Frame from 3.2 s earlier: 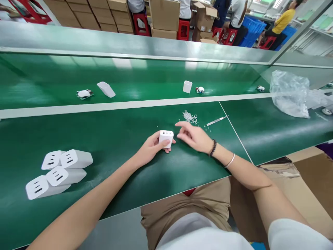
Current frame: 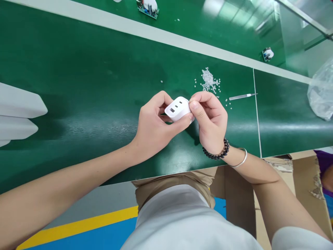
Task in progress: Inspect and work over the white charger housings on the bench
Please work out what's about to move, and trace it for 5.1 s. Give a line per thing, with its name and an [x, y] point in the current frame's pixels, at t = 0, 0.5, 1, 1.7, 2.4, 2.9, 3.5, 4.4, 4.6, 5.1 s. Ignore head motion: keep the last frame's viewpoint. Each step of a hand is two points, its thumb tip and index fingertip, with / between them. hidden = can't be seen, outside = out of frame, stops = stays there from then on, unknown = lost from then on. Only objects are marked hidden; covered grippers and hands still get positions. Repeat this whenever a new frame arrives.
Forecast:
white charger housing: [179, 110] [179, 112] [181, 113] [161, 92] [163, 94] [164, 96] [164, 96] [174, 108] [177, 111] [177, 111]
left hand: [189, 116]/[174, 117] [189, 118]/[172, 119] [191, 114]/[179, 115] [175, 94]/[164, 93] [177, 95]/[164, 94] [176, 98]/[166, 95] [179, 98]/[166, 95] [184, 106]/[173, 104] [190, 114]/[176, 108] [188, 116]/[181, 106]
right hand: [193, 101]/[192, 106] [193, 102]/[190, 105] [201, 90]/[194, 100] [189, 105]/[191, 105] [195, 102]/[191, 105] [192, 106]/[192, 109] [192, 106]/[190, 108] [189, 99]/[188, 105] [185, 102]/[185, 107] [187, 103]/[187, 110]

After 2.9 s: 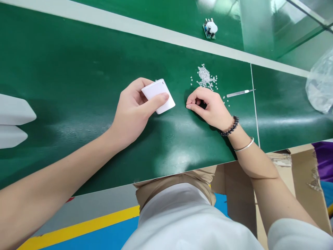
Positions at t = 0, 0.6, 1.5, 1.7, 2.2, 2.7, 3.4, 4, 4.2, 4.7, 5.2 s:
white charger housing: [158, 97] [159, 96] [169, 108] [173, 111] stops
left hand: [171, 98]/[161, 95] [174, 98]/[161, 95] [180, 106]/[168, 104] [186, 114]/[172, 109] [185, 116]/[177, 106] [184, 116]/[178, 105] [182, 116]/[179, 107] stops
right hand: [188, 105]/[189, 108] [188, 105]/[187, 107] [185, 98]/[185, 104] [181, 102]/[180, 107] [182, 103]/[183, 110] [183, 110]/[182, 114] [179, 115]/[175, 115] [182, 113]/[179, 114] [183, 114]/[177, 113] [182, 117]/[177, 115] [181, 116]/[176, 116]

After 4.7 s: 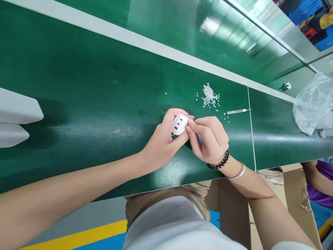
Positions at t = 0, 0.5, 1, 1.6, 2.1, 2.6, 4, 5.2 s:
white charger housing: [180, 124] [180, 125] [180, 127] [180, 127] [184, 125] [184, 130] [180, 134] [179, 133]
left hand: [191, 130]/[188, 119] [192, 130]/[188, 118] [191, 130]/[189, 123] [190, 133]/[188, 124] [194, 128]/[186, 118] [194, 130]/[192, 118] [193, 132]/[181, 126] [196, 141]/[184, 130]
right hand: [189, 130]/[186, 129] [188, 129]/[186, 129] [186, 130]/[188, 135] [187, 131]/[189, 136] [195, 129]/[191, 119] [199, 124]/[192, 122] [193, 127]/[195, 131] [190, 128]/[193, 134]

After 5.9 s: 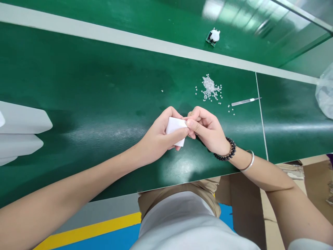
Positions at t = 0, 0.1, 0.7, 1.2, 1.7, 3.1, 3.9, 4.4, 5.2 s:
white charger housing: [176, 131] [177, 132] [176, 133] [176, 134] [176, 133] [182, 136] [184, 136] [183, 136] [178, 132]
left hand: [194, 129]/[181, 124] [194, 130]/[182, 125] [193, 135]/[180, 128] [192, 134]/[182, 130] [195, 134]/[182, 130] [198, 141]/[190, 129] [201, 143]/[192, 129] [199, 142]/[192, 127] [195, 140]/[185, 120]
right hand: [187, 124]/[193, 128] [187, 125]/[193, 128] [188, 131]/[188, 131] [187, 133]/[189, 133] [187, 131]/[189, 131] [198, 102]/[198, 106] [196, 91]/[197, 95] [200, 90]/[197, 93] [198, 94]/[198, 102]

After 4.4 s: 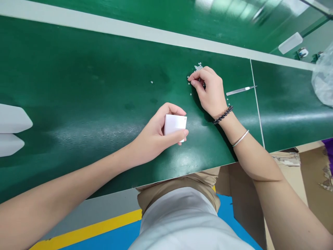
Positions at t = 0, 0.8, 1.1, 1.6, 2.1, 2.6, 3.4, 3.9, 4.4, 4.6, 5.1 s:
white charger housing: [175, 128] [169, 124] [169, 125] [166, 120] [166, 120] [166, 121] [166, 123] stops
left hand: [192, 133]/[185, 119] [187, 131]/[177, 112] [191, 131]/[174, 120] [185, 127]/[175, 116] [182, 126]/[175, 114] [183, 127]/[176, 114] [181, 123]/[174, 116] [181, 123]/[173, 115] [182, 122]/[175, 115] [182, 121]/[174, 116] [183, 124]/[178, 117]
right hand: [193, 80]/[189, 84] [189, 83]/[189, 92] [182, 111]/[184, 119] [181, 116]/[179, 122] [184, 115]/[177, 120] [182, 109]/[181, 109] [175, 114]/[179, 115] [174, 119]/[178, 117] [174, 119]/[178, 116] [175, 118]/[176, 119] [177, 113]/[175, 114]

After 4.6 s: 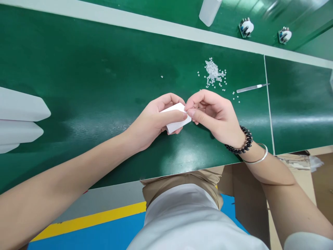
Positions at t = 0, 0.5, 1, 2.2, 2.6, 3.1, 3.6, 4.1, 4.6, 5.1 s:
left hand: [192, 116]/[184, 111] [193, 119]/[187, 112] [195, 119]/[186, 112] [193, 120]/[186, 113] [192, 120]/[186, 113] [192, 118]/[186, 114] [195, 120]/[185, 112] [194, 121]/[184, 113] stops
right hand: [186, 112]/[187, 113] [188, 107]/[186, 109] [185, 113]/[187, 115] [185, 114]/[188, 111] [186, 113]/[191, 115] [186, 114]/[192, 117] [185, 113]/[189, 115] [186, 117]/[190, 116] [184, 119]/[192, 120] [185, 116]/[190, 117]

